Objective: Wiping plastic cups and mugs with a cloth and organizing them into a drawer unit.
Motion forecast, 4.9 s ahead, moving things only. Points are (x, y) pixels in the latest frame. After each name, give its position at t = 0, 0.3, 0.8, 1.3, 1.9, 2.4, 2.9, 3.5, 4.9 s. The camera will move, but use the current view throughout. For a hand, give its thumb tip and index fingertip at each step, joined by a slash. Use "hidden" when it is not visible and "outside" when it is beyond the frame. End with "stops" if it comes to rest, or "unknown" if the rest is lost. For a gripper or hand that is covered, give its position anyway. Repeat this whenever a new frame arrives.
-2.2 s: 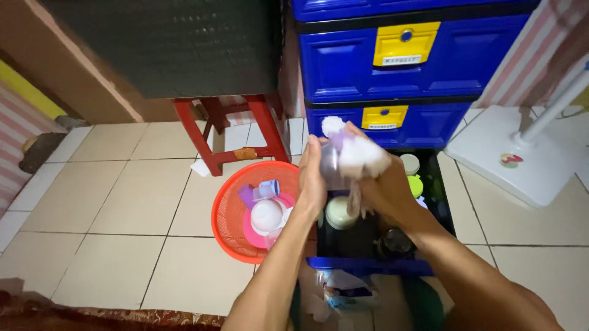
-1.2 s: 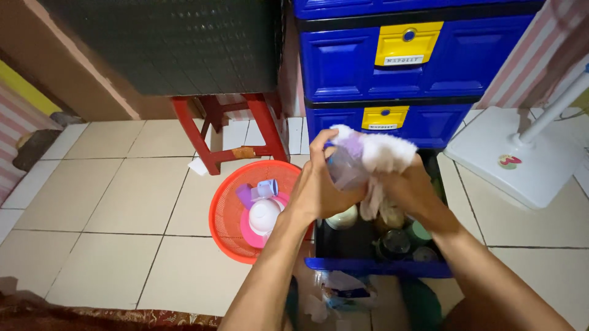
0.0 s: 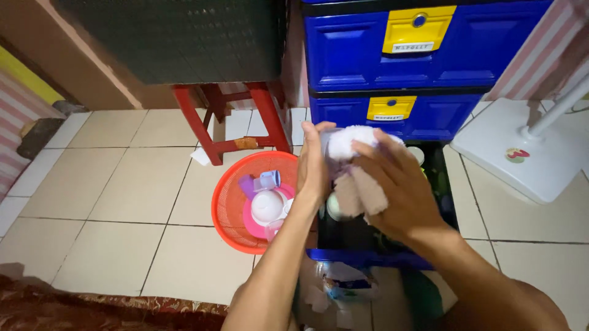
clear plastic mug with cartoon print: (329, 152) (336, 151) (342, 152) (328, 148) (348, 151) (368, 142) (334, 133) (352, 153) (338, 137)
white and purple striped cloth: (357, 167) (350, 179) (350, 187) (351, 173) (376, 157) (404, 144) (374, 166) (404, 166) (358, 168)
left hand: (303, 118)/(336, 122) (316, 122)/(336, 131) (319, 128)/(340, 144) (294, 121)/(331, 128) (326, 132)/(340, 122) (349, 140)/(331, 125) (352, 128)/(332, 121) (374, 146)/(356, 128) (328, 134)/(341, 127)
right hand: (369, 196)/(356, 165) (360, 206)/(347, 170) (353, 206)/(335, 170) (351, 206)/(336, 166) (370, 172)/(369, 137) (394, 144)/(404, 129) (363, 179)/(369, 145) (388, 156)/(390, 145) (360, 210)/(337, 166)

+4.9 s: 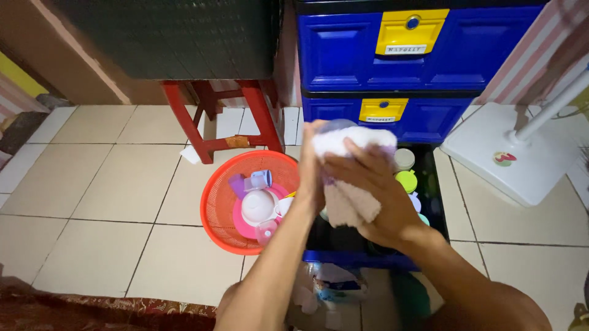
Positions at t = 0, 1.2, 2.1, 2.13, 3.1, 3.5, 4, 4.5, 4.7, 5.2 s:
clear plastic mug with cartoon print: (333, 134) (330, 135) (343, 143) (343, 141) (339, 141) (353, 131) (380, 129) (340, 126) (353, 133) (364, 132)
white and purple striped cloth: (352, 167) (356, 168) (373, 167) (372, 169) (364, 155) (389, 140) (420, 130) (376, 156) (397, 153) (407, 145)
left hand: (322, 132)/(335, 124) (304, 125)/(312, 107) (341, 131)/(328, 117) (339, 131)/(328, 117) (333, 131)/(330, 117) (365, 140)/(335, 113) (383, 156)/(350, 107) (364, 141)/(326, 112) (378, 154)/(342, 113) (384, 147)/(348, 113)
right hand: (354, 210)/(331, 165) (359, 201)/(339, 170) (369, 194)/(355, 160) (372, 196)/(354, 162) (346, 184)/(355, 145) (374, 137)/(392, 120) (408, 125)/(426, 107) (370, 169)/(373, 130) (385, 150)/(388, 125) (397, 137)/(405, 122)

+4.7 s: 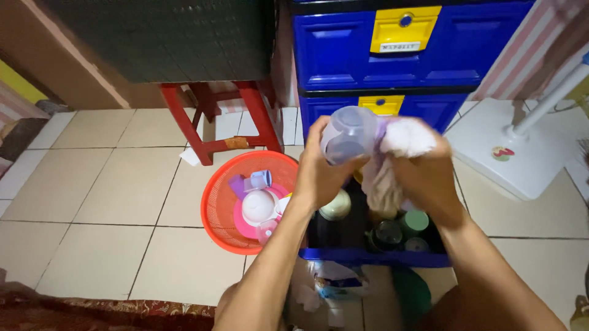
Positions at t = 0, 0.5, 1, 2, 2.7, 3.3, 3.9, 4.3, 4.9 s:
clear plastic mug with cartoon print: (350, 134) (360, 134) (347, 139) (352, 147) (347, 153) (355, 146) (356, 135) (338, 135) (330, 148)
white and purple striped cloth: (394, 154) (404, 146) (390, 149) (376, 160) (375, 162) (396, 144) (388, 139) (368, 135) (354, 151)
left hand: (374, 155)/(338, 114) (381, 148)/(344, 115) (365, 145)/(333, 109) (340, 130)/(351, 125) (329, 123)/(343, 121) (386, 161)/(338, 113) (350, 128)/(334, 106) (331, 129)/(318, 119) (319, 132)/(326, 115)
right hand: (382, 151)/(384, 126) (394, 138)/(401, 123) (381, 144)/(386, 128) (359, 171)/(352, 149) (366, 170)/(364, 144) (383, 142)/(380, 118) (386, 163)/(392, 111) (371, 165)/(356, 126) (351, 183)/(334, 145)

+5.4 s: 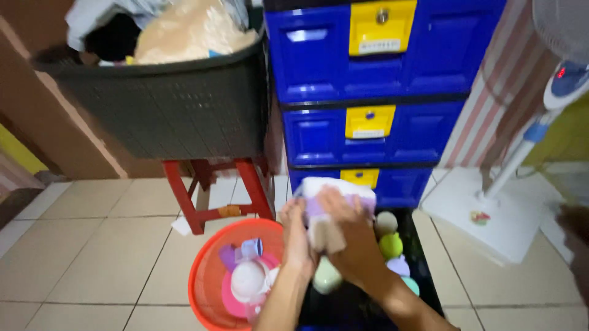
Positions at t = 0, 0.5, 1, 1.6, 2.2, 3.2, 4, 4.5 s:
clear plastic mug with cartoon print: (306, 202) (324, 209) (321, 212) (321, 205) (319, 210) (338, 216) (338, 214) (330, 207)
white and purple striped cloth: (333, 208) (350, 203) (353, 218) (347, 220) (350, 213) (362, 230) (362, 219) (368, 216)
left hand: (300, 205)/(301, 194) (341, 228)/(321, 184) (335, 226)/(320, 191) (334, 225)/(313, 189) (344, 227)/(321, 192) (343, 233)/(338, 202) (351, 232)/(338, 199) (347, 220)/(309, 190)
right hand: (330, 245)/(320, 205) (351, 228)/(343, 195) (351, 232)/(342, 200) (341, 241)/(339, 200) (347, 251)/(328, 207) (356, 241)/(350, 209) (360, 211)/(361, 200) (350, 223)/(357, 192)

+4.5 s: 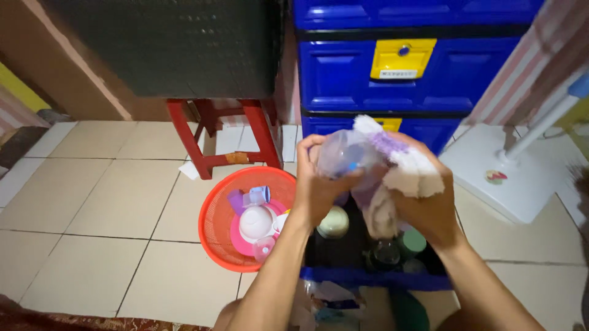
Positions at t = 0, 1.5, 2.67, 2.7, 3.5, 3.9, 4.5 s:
clear plastic mug with cartoon print: (348, 158) (306, 167) (368, 206) (368, 207) (363, 225) (360, 224) (359, 217)
white and purple striped cloth: (396, 170) (358, 238) (317, 277) stops
left hand: (365, 173)/(325, 138) (296, 149)/(284, 153) (348, 211)/(343, 198) (348, 218)/(344, 206) (347, 254)/(349, 255) (347, 256)/(351, 255) (296, 192)/(299, 187)
right hand: (369, 177)/(381, 142) (344, 230)/(352, 226) (365, 222)/(367, 190) (364, 223)/(366, 193) (376, 233)/(363, 214) (370, 233)/(363, 215) (332, 205)/(334, 197)

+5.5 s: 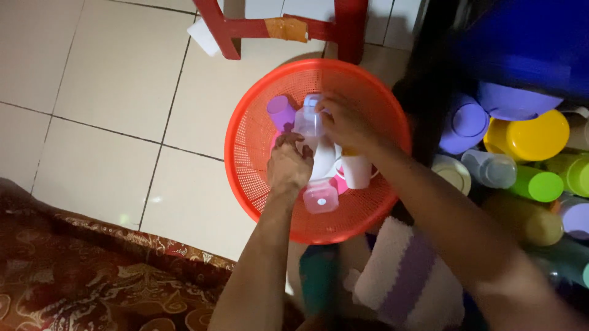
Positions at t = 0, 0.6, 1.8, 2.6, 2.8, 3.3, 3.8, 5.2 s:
clear plastic mug with cartoon print: (490, 169) (490, 169) (512, 175) (454, 228) (450, 232) stops
light blue plastic mug: (315, 103) (342, 114) (461, 114) (490, 135) (504, 158) (534, 160) (481, 163) (476, 165)
small clear square container: (308, 122) (317, 121) (341, 119) stops
left hand: (304, 150)/(302, 142) (319, 126)/(307, 121) (482, 111)/(446, 77) (508, 152)/(489, 86) (517, 169)/(475, 93) (491, 127)/(468, 119) (483, 132)/(459, 124) (474, 133)/(458, 128)
right hand: (319, 115)/(315, 110) (345, 116)/(345, 109) (494, 190)/(514, 145) (459, 233)/(445, 206) (541, 193)/(530, 163) (541, 182)/(534, 138) (477, 176)/(492, 148) (491, 173)/(501, 157)

